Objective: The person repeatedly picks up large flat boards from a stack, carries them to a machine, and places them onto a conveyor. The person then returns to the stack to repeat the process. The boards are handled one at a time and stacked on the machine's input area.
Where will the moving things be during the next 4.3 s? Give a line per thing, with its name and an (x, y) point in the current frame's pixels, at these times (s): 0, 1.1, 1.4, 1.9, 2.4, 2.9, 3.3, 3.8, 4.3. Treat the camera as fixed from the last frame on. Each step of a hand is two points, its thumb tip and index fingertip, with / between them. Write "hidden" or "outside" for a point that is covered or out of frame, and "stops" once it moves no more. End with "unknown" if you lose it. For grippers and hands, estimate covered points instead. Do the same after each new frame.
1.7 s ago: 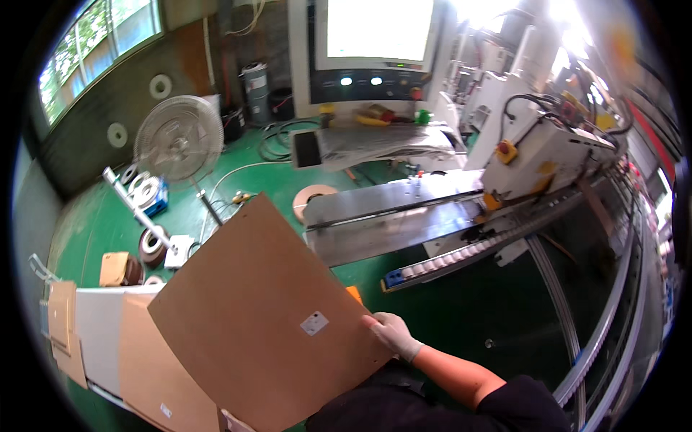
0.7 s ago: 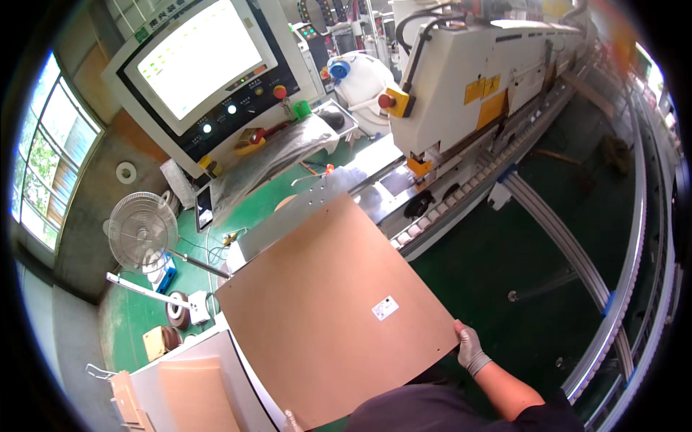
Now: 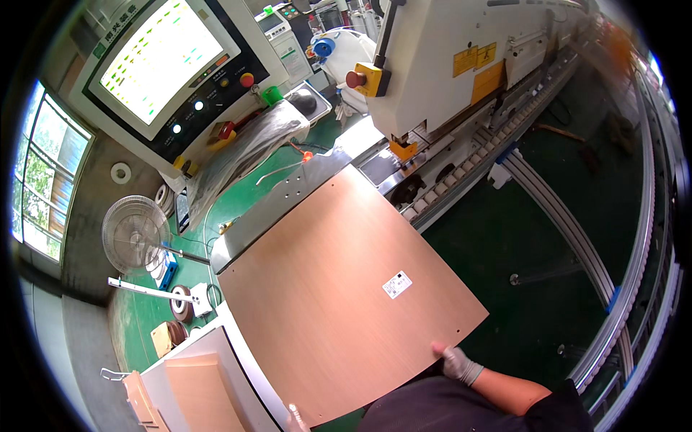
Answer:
large square wooden board with white label: (346, 297) (398, 250) (450, 237) (487, 247) outside stops
left hand: (292, 405)/(297, 401) (339, 379)/(347, 378) (380, 352)/(393, 353) (379, 329)/(383, 334) (333, 391)/(340, 396) (278, 413)/(285, 412) outside (261, 413)/(269, 409) (258, 401)/(264, 402)
right hand: (436, 345)/(429, 338) (501, 286)/(483, 277) (529, 256)/(510, 246) (476, 296)/(463, 291) (468, 277)/(458, 286) (335, 364)/(339, 358) (407, 317)/(414, 317) (352, 336)/(358, 335) (372, 350)/(378, 347)

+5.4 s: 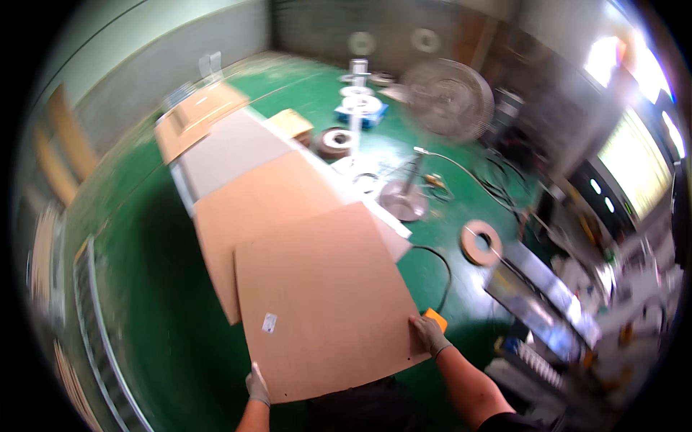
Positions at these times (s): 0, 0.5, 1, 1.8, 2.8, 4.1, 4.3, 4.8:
large square wooden board with white label: (327, 302) (434, 301) (468, 347) (495, 376) (531, 395) (575, 425) hidden hidden
left hand: (253, 361)/(264, 364) (308, 317)/(317, 320) (361, 344)/(354, 338) (393, 374)/(389, 374) (463, 409)/(453, 412) (381, 376)/(379, 369) (386, 379)/(379, 379) (251, 339)/(252, 344)
right hand: (414, 323)/(412, 323) (479, 386)/(471, 391) (485, 426)/(475, 430) outside outside outside (493, 415)/(488, 419) (443, 398)/(443, 397)

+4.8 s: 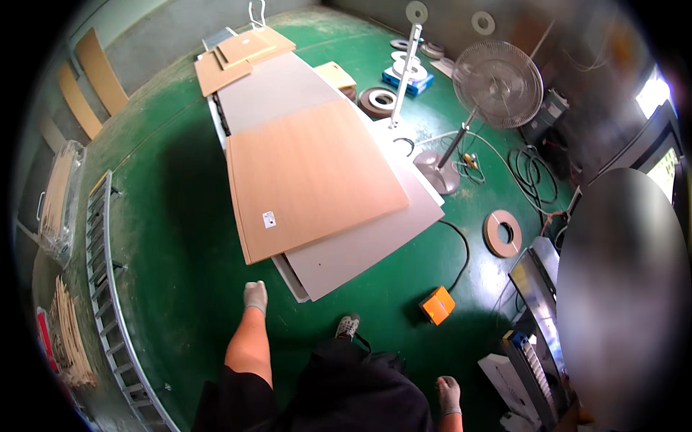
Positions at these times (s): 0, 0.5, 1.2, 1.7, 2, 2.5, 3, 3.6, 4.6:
large square grooved wooden board with white label: (310, 178) (318, 174) (328, 226) (317, 232) (311, 240) (366, 253) (471, 300) (497, 361) (527, 405)
left hand: (261, 282)/(261, 288) (258, 253)/(252, 255) (288, 333)/(290, 333) (243, 287)/(240, 293) (243, 292)/(232, 300) (244, 261)/(257, 267) (339, 227)/(338, 232) (357, 282)/(351, 286) (411, 375)/(398, 377)
right hand: (439, 379)/(439, 379) (427, 410)/(424, 412) (425, 380)/(424, 383) (409, 275)/(424, 266) (410, 287)/(416, 282) (442, 320)/(440, 329) (449, 407)/(441, 409) outside/(433, 430) outside/(434, 427)

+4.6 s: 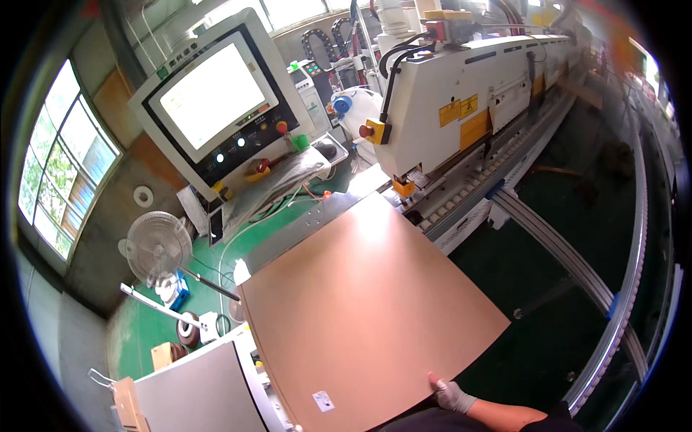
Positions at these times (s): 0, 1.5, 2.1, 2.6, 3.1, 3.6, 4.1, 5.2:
large square grooved wooden board with white label: (365, 313) (481, 237) (500, 230) hidden hidden hidden hidden hidden
left hand: (332, 411)/(344, 416) (347, 429)/outside outside outside outside outside outside outside
right hand: (430, 374)/(420, 382) (509, 303)/(490, 296) (340, 406)/(337, 416) outside outside outside outside outside

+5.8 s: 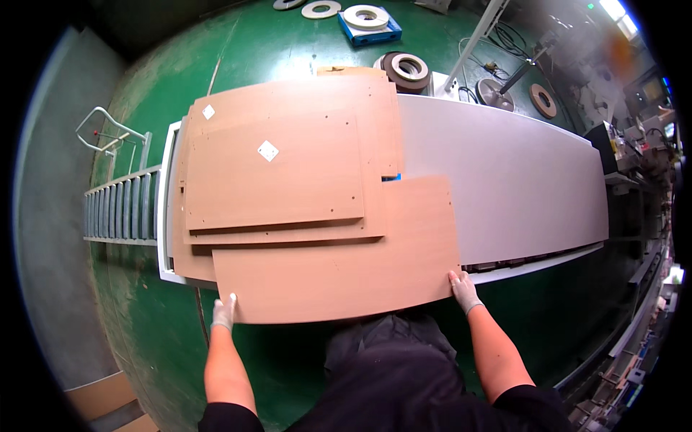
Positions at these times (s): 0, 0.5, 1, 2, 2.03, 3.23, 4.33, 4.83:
rectangular wooden board with white label: (341, 259) (406, 270) (469, 252) (538, 227) (534, 228) (538, 221) stops
pair of stacked drilled wooden boards: (279, 178) (279, 178) (279, 178) (279, 178) (279, 178) (285, 198) (323, 228) (404, 246)
left hand: (233, 295)/(223, 299) (303, 323)/(291, 322) (377, 339)/(376, 340) (495, 276)/(485, 276) (488, 277)/(478, 277) (314, 242)/(314, 249) (211, 237)/(214, 236) (266, 235)/(277, 242)
right hand: (451, 271)/(458, 277) (503, 280)/(502, 287) (515, 271)/(508, 275) (533, 264)/(539, 269) (529, 266)/(539, 268) (432, 270)/(429, 266) (441, 261)/(433, 266) (489, 290)/(482, 301)

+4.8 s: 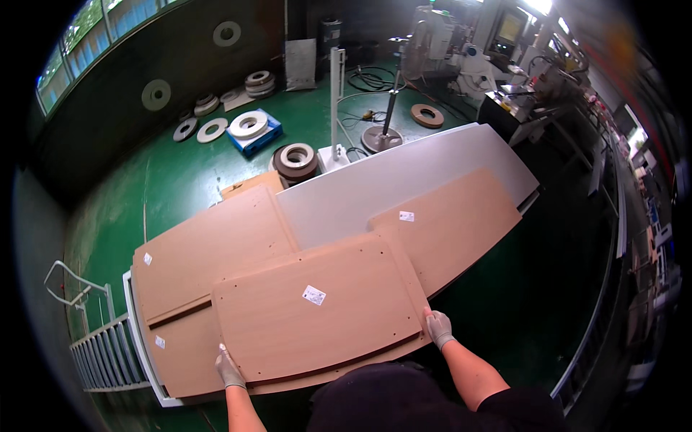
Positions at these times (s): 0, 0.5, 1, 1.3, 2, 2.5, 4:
pair of stacked drilled wooden boards: (319, 313) (376, 285) (439, 248) (441, 239) (452, 223) stops
long wooden board with blue sticker: (205, 346) (205, 346) (205, 346) (205, 346) (205, 346) (241, 342) (382, 296)
left hand: (220, 344)/(232, 347) (275, 298)/(278, 307) (393, 282)/(392, 288) (394, 287)/(378, 282) (321, 361)/(315, 364) (287, 385)/(285, 387) (251, 363)/(255, 368)
right hand: (425, 309)/(428, 321) (466, 306)/(463, 316) (505, 256)/(498, 262) (455, 272)/(461, 277) (404, 315)/(402, 320) (339, 336)/(342, 338) (482, 289)/(479, 290)

